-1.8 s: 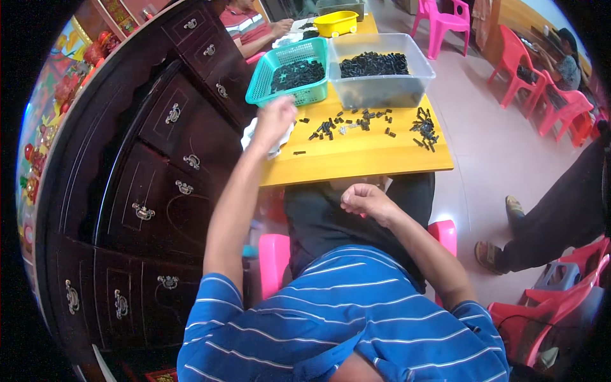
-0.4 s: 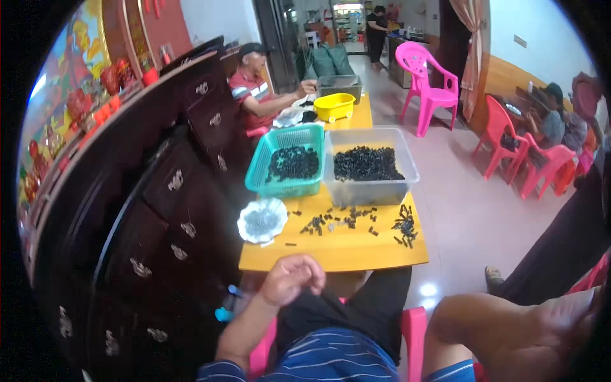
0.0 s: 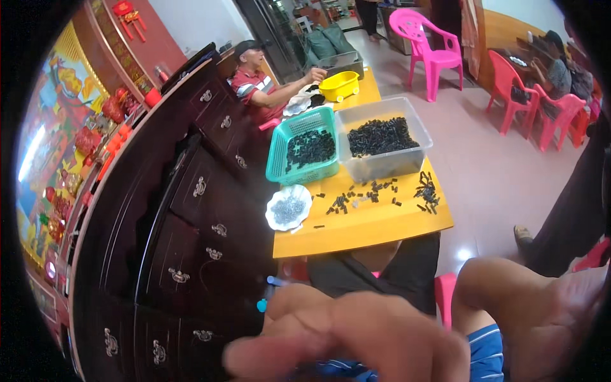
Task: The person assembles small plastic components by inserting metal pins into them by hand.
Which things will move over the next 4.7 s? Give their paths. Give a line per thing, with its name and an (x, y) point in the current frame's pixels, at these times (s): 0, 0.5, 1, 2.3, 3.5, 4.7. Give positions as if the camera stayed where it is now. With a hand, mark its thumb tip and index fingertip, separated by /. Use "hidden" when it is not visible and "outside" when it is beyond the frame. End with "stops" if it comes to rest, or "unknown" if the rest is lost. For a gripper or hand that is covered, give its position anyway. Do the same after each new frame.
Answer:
left hand: (236, 381)/outside (265, 357)/outside (256, 308)/outside (369, 204)/(366, 197) (371, 218)/(372, 210) (365, 225)/(365, 225)
right hand: (315, 128)/outside (159, 42)/(159, 42) (133, 219)/(103, 172) (379, 254)/(377, 255) (400, 232)/(397, 234) (393, 237)/(390, 237)

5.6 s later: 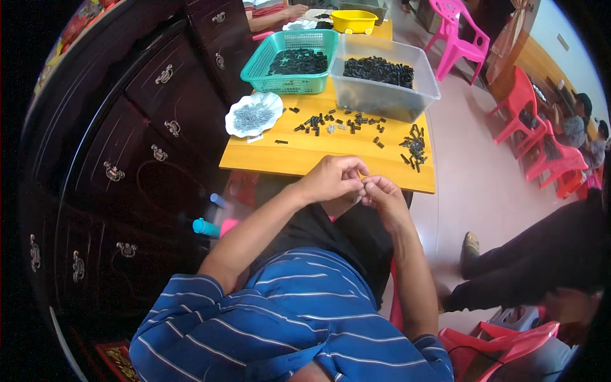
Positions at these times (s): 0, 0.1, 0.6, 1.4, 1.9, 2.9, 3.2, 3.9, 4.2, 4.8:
small black plastic housing: (363, 184) (366, 184) (369, 180) (368, 179) (363, 183) (354, 193) (351, 196) (354, 190) stops
left hand: (360, 183)/(363, 174) (364, 180)/(368, 174) (374, 130)/(376, 126) (377, 129)/(374, 128) (374, 139)/(377, 137) (348, 193)/(351, 185) (346, 191)/(346, 186) stops
right hand: (369, 184)/(363, 182) (372, 184)/(366, 182) (376, 179)/(372, 177) (373, 179)/(369, 178) (371, 180)/(366, 181) (360, 188)/(355, 194) (357, 189)/(352, 194) (363, 184)/(358, 189) (362, 184)/(357, 189) (360, 191)/(357, 189)

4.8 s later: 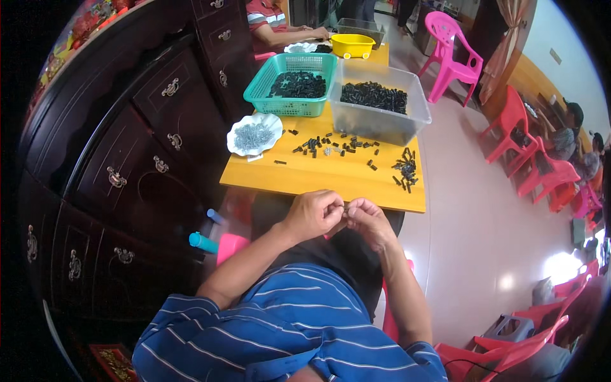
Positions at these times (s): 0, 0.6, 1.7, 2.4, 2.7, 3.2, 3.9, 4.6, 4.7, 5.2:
left hand: (340, 208)/(337, 206) (340, 208)/(338, 204) (341, 205)/(340, 202) (347, 210)/(350, 197) (348, 214)/(351, 200) (347, 213)/(343, 205) (337, 219)/(339, 211) (328, 142)/(328, 140) (343, 156)/(344, 151) (354, 162)/(352, 160)
right hand: (353, 209)/(351, 208) (351, 210)/(350, 206) (349, 211)/(344, 207) (357, 203)/(350, 204) (356, 205)/(348, 206) (355, 205)/(348, 208) (347, 212)/(340, 219) (348, 217)/(343, 219) (348, 217)/(343, 219) (355, 210)/(349, 212)

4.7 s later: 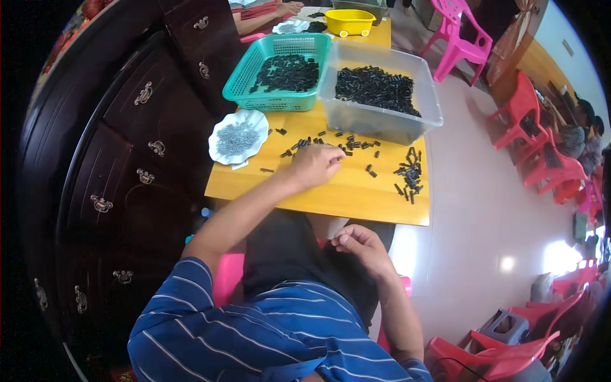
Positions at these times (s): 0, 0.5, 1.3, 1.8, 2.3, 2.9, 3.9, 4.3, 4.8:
small black plastic housing: hidden hidden (362, 209) (355, 212) (353, 214) stops
left hand: (338, 162)/(339, 156) (352, 164)/(349, 162) (333, 171)/(335, 164) (335, 161)/(334, 159) (339, 160)/(336, 159) (339, 160)/(335, 160) (342, 166)/(337, 162) (340, 170)/(335, 167) (339, 176)/(336, 172)
right hand: (343, 237)/(338, 238) (350, 230)/(343, 231) (367, 206)/(366, 207) (359, 211)/(359, 210) (358, 214)/(356, 212) (356, 214)/(354, 212) unknown

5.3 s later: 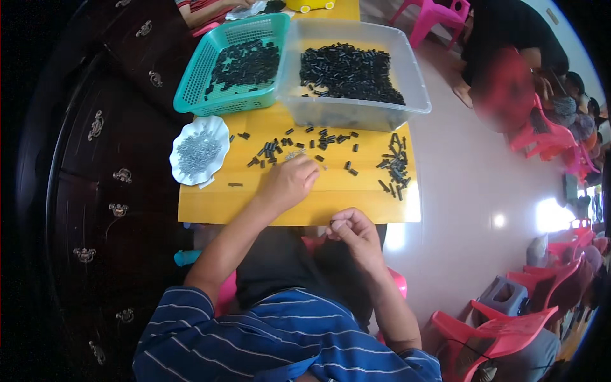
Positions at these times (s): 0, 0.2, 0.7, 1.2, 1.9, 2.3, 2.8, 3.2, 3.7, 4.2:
small black plastic housing: (332, 223) (333, 225) (331, 224) (332, 222) hidden hidden hidden hidden hidden (357, 213)
tiny metal spring pin: (324, 167) (324, 167) hidden hidden hidden hidden hidden hidden hidden (357, 209)
left hand: (315, 175)/(315, 170) (312, 171)/(314, 166) (327, 171)/(325, 167) (334, 201)/(334, 198) (336, 224)/(348, 217) (337, 219)/(337, 215) (342, 216)/(338, 212) (347, 215)/(342, 211) stops
right hand: (337, 222)/(334, 219) (337, 224)/(335, 220) (337, 223)/(334, 221) (340, 220)/(333, 218) (342, 220)/(332, 223) (345, 218)/(338, 223) (347, 218)/(342, 220) (353, 216)/(349, 219) (351, 222)/(351, 222) (364, 210)/(358, 209)

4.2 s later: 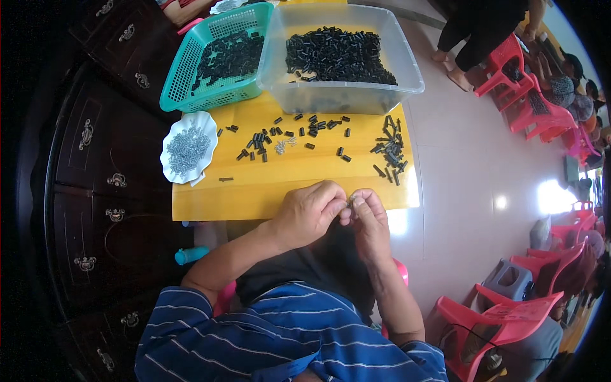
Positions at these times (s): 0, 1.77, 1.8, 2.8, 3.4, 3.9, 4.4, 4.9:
left hand: (342, 202)/(338, 200) (339, 127)/(336, 123) (339, 127)/(335, 124) (342, 202)/(343, 198) (349, 206)/(350, 205) (349, 209)/(351, 202) (344, 211)/(344, 203) (344, 209)/(344, 202)

